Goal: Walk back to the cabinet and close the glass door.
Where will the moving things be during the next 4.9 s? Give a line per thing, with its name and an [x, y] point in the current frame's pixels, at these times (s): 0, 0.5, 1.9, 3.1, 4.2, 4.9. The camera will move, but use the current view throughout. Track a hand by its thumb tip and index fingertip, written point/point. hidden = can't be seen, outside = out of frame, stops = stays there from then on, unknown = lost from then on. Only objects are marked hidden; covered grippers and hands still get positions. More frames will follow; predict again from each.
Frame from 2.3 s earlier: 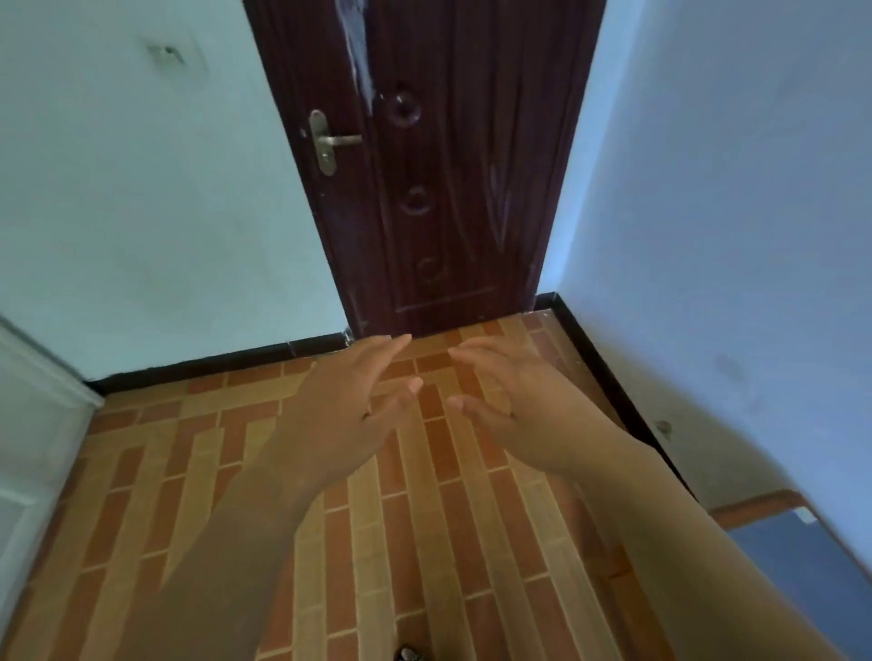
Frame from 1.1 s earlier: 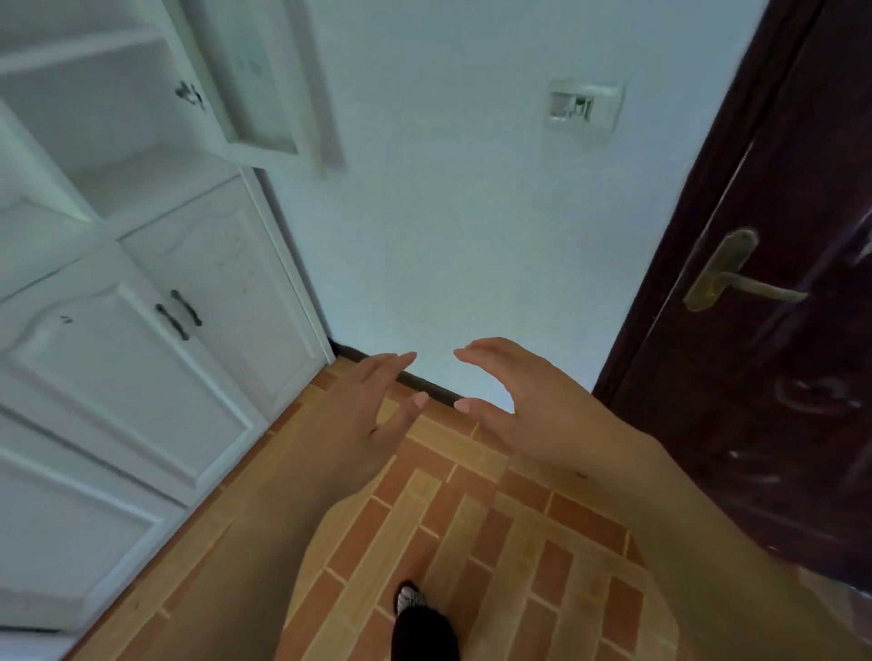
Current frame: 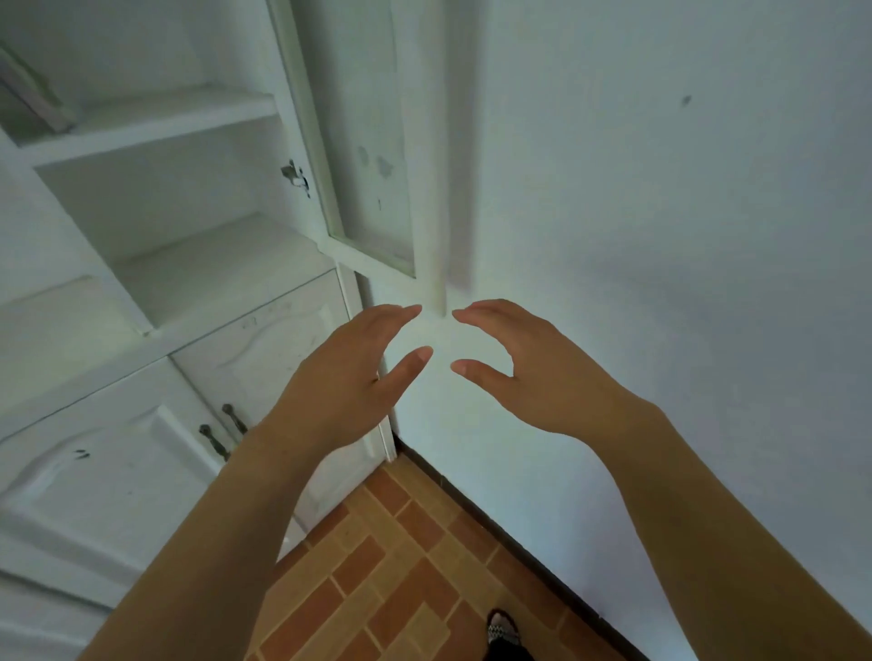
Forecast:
white-framed glass cabinet door: [365, 109] [365, 109] outside outside outside outside
left hand: [429, 349]/[420, 300] [441, 161]/[427, 129] outside outside outside outside
right hand: [452, 356]/[449, 306] [452, 170]/[454, 111] outside [277, 10]/outside [3, 59]/outside [7, 54]/outside

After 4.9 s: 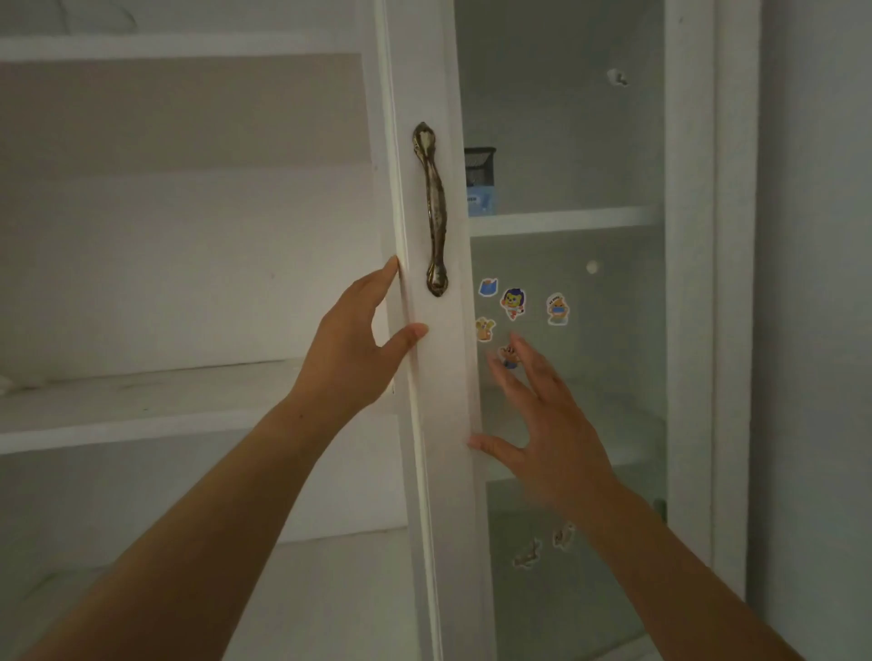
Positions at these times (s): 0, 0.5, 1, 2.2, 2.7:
left hand: [425, 323]/[393, 253] [452, 374]/[440, 286] [478, 400]/[456, 306] [468, 433]/[442, 320] [464, 439]/[446, 335]
right hand: [465, 435]/[492, 344] [463, 432]/[490, 344] [488, 440]/[500, 345] [492, 439]/[502, 342] [498, 444]/[506, 353]

